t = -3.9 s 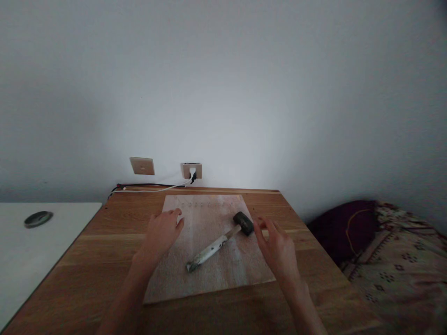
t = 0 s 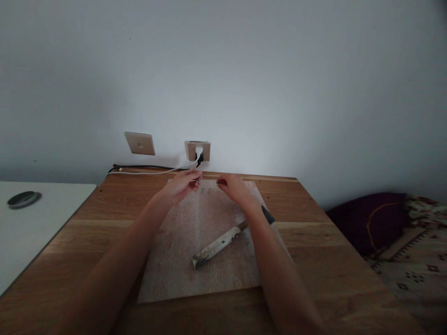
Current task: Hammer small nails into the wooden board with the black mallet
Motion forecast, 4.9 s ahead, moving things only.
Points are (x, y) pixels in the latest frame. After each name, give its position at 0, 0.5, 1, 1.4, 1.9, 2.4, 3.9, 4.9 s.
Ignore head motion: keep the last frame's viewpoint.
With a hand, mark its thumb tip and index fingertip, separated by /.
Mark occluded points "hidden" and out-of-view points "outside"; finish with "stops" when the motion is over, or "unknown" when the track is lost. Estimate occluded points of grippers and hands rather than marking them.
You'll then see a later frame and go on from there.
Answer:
bunch of small nails: (196, 185) (198, 182) (201, 185) (198, 187) (185, 185) (185, 183) (191, 188) (197, 186)
left hand: (203, 173)/(201, 177) (201, 173)/(196, 173) (199, 169)/(203, 171) (198, 172)/(198, 172) (192, 175)/(187, 173) (191, 176)/(189, 169) (196, 178)/(194, 172) (201, 174)/(199, 178)
right hand: (219, 185)/(215, 185) (210, 172)/(208, 170) (205, 177)/(199, 173) (201, 178)/(193, 178) (208, 189)/(207, 185) (206, 190)/(201, 190) (216, 169)/(210, 168) (224, 161)/(216, 160)

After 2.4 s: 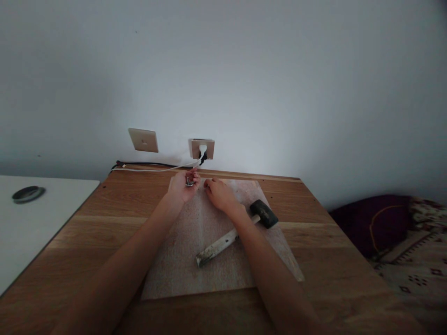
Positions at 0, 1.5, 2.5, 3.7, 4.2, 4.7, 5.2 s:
bunch of small nails: (189, 181) (195, 186) (201, 184) (211, 206) (211, 209) (215, 211) (215, 211)
left hand: (194, 174)/(193, 167) (199, 176)/(198, 170) (205, 172)/(203, 176) (209, 214)/(209, 214) (205, 216)/(211, 217) (209, 216)/(214, 218) (210, 215)/(215, 217)
right hand: (209, 188)/(204, 188) (220, 167)/(214, 167) (229, 160)/(222, 158) (235, 158)/(228, 158) (231, 161)/(224, 160) (225, 167)/(219, 167) (229, 165)/(229, 175)

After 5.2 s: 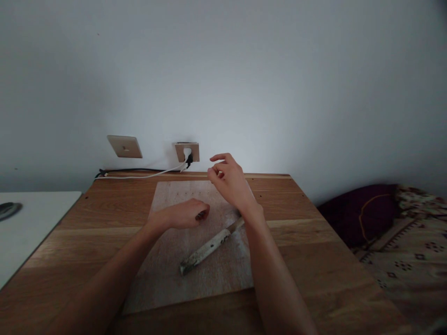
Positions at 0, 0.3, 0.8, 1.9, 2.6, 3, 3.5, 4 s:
bunch of small nails: (200, 216) (202, 216) (202, 218) (205, 218) (207, 218) (207, 219) (198, 225) (201, 225)
left hand: (195, 221)/(200, 223) (197, 221)/(201, 223) (200, 220)/(203, 224) (198, 221)/(205, 223) (204, 219)/(211, 224) (207, 223)/(215, 220) (177, 245)/(185, 241) (138, 320)/(168, 291)
right hand: (210, 170)/(210, 180) (207, 170)/(206, 172) (213, 164)/(210, 166) (213, 159)/(208, 161) (211, 164)/(207, 162) (223, 174)/(214, 167) (242, 246)/(236, 242) (209, 213)/(203, 210)

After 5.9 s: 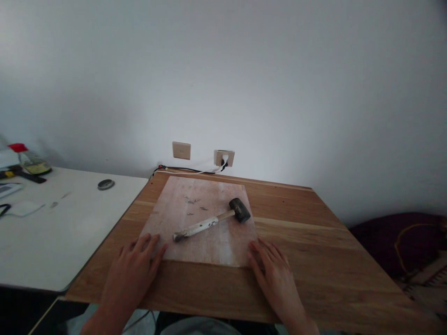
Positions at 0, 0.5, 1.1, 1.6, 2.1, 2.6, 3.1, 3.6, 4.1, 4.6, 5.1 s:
black mallet with white handle: (213, 221) (213, 221) (253, 238) (292, 255) (281, 223) (283, 225) (285, 223) (283, 218) (280, 219) (283, 218) (285, 219)
left hand: (155, 252)/(163, 247) (210, 221)/(211, 215) (238, 223)/(243, 221) (242, 222)/(244, 225) (256, 197)/(260, 196) (258, 199)/(260, 198) stops
right hand: (252, 256)/(249, 246) (278, 262)/(275, 247) (241, 236)/(235, 241) (293, 259)/(285, 253) (283, 231)/(279, 216) (280, 231)/(279, 225) (280, 226)/(283, 234) (278, 221)/(282, 228) (276, 222)/(280, 228) (278, 220)/(283, 229) (280, 221)/(284, 229)

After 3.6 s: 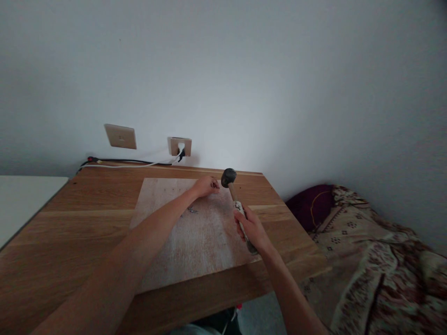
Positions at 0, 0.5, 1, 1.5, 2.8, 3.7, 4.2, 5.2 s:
left hand: (218, 191)/(218, 189) (219, 191)/(218, 189) (218, 191)/(218, 190) (218, 190)/(218, 190) (210, 190)/(210, 191) (193, 206)/(197, 204) (205, 189)/(210, 188) (209, 190)/(212, 189)

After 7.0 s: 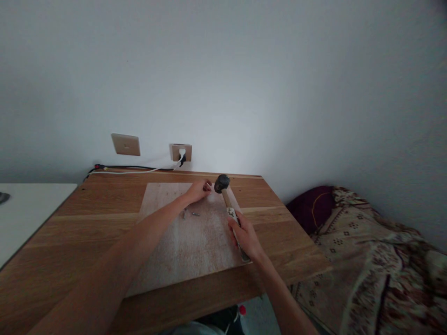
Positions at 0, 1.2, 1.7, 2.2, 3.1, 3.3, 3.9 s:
black mallet with white handle: (231, 213) (236, 221) (232, 216) (222, 206) (224, 202) (218, 209) (230, 211)
left hand: (210, 194)/(212, 188) (203, 191)/(206, 188) (202, 193)/(206, 192) (202, 194)/(206, 192) (204, 194)/(206, 185) (203, 194)/(206, 185) (210, 227)/(209, 238)
right hand: (228, 218)/(229, 224) (232, 224)/(234, 233) (229, 218)/(231, 226) (218, 206)/(220, 209) (219, 199)/(218, 205) (213, 204)/(215, 211) (225, 205)/(225, 211)

